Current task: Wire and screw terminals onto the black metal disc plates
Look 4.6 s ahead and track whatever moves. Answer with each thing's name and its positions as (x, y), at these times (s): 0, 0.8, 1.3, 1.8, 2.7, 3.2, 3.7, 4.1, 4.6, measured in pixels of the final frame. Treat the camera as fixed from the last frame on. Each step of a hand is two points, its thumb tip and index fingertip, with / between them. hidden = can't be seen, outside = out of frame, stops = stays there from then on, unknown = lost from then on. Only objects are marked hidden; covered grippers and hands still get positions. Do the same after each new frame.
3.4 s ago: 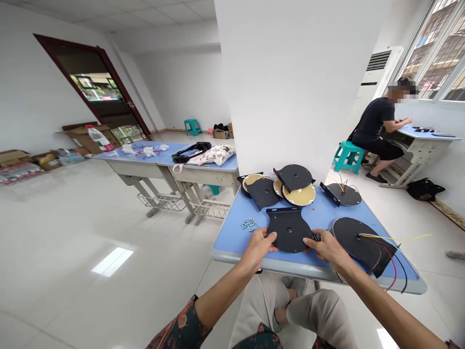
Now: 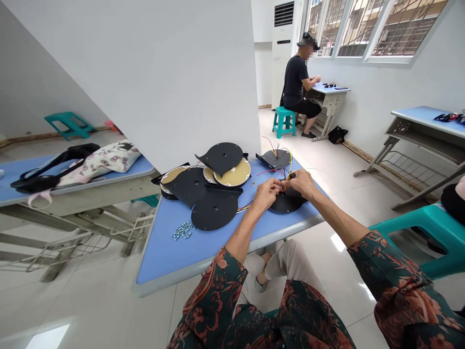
black-handled screwdriver: (292, 175) (288, 178) (297, 176) (325, 199) (312, 191) stops
left hand: (278, 191)/(282, 186) (282, 193)/(283, 188) (280, 194)/(280, 190) (287, 198)/(293, 192) (283, 198)/(286, 185) (290, 218)/(285, 185) stops
right hand: (282, 183)/(288, 186) (282, 185)/(286, 187) (290, 183)/(293, 187) (314, 195)/(310, 197) (307, 191)/(305, 195) (306, 192)/(306, 195) (306, 193)/(305, 191) stops

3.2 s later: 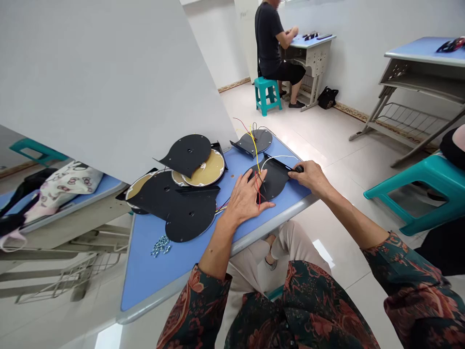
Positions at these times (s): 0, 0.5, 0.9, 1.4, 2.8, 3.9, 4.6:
left hand: (276, 206)/(266, 171) (275, 205)/(267, 170) (275, 205)/(266, 171) (275, 205)/(267, 170) (269, 196)/(270, 177) (269, 197)/(271, 177) (271, 202)/(273, 181)

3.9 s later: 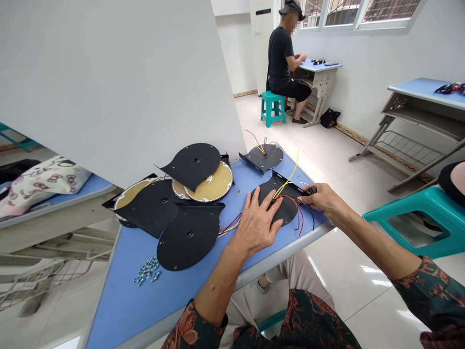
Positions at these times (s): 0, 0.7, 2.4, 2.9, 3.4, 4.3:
black-handled screwdriver: (312, 190) (318, 199) (186, 241) (188, 247) (284, 199) (329, 223)
small silver screw: hidden hidden hidden (141, 280) (262, 220) (281, 218)
left hand: (279, 221)/(282, 199) (282, 228)/(285, 204) (275, 219)/(286, 202) (287, 227)/(287, 203) (283, 225)/(286, 209) (282, 224)/(286, 203)
right hand: (295, 200)/(300, 192) (300, 205)/(301, 196) (148, 276)/(157, 272) (146, 283)/(160, 282) (280, 221)/(271, 221) (296, 225)/(289, 225)

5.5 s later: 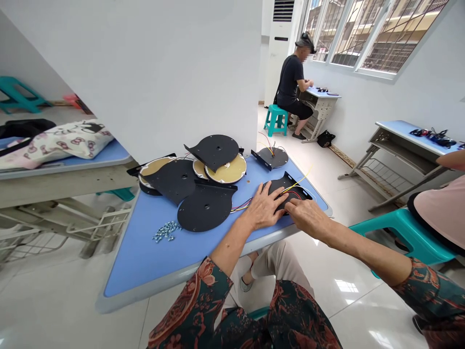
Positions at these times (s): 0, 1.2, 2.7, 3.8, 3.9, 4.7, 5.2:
black-handled screwdriver: (325, 216) hidden (315, 194) (303, 204) (305, 201) (303, 197) (298, 197)
right hand: (294, 211)/(289, 213) (290, 210)/(285, 214) (318, 178)/(308, 192) (308, 187)/(299, 198) (308, 189)/(302, 199) (292, 197)/(300, 200) (288, 198)/(298, 201)

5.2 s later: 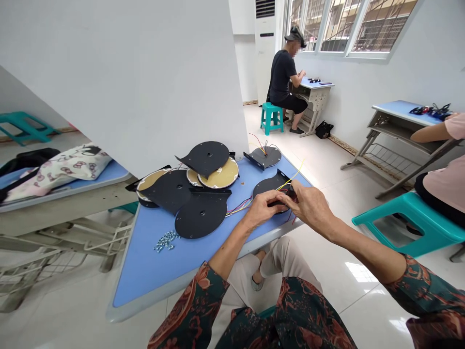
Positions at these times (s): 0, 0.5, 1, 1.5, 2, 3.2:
right hand: (280, 196)/(290, 198) (288, 193)/(293, 198) (298, 198)/(292, 204) (304, 202)/(295, 205) (297, 197)/(290, 200) (302, 195)/(292, 198)

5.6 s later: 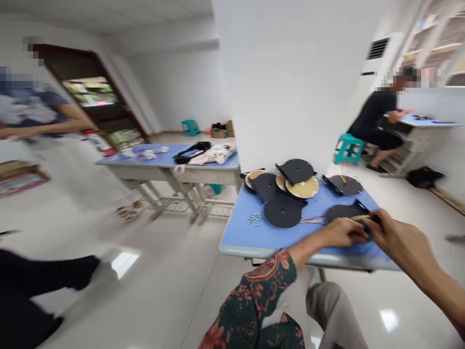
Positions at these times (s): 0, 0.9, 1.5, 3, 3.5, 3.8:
black metal disc plate with wires: (347, 218) (357, 227) (360, 228) hidden (352, 221) (352, 219)
black-handled screwdriver: hidden (460, 345) outside (282, 203) (280, 204) (276, 197)
small silver screw: hidden hidden hidden hidden (253, 208) (266, 203)

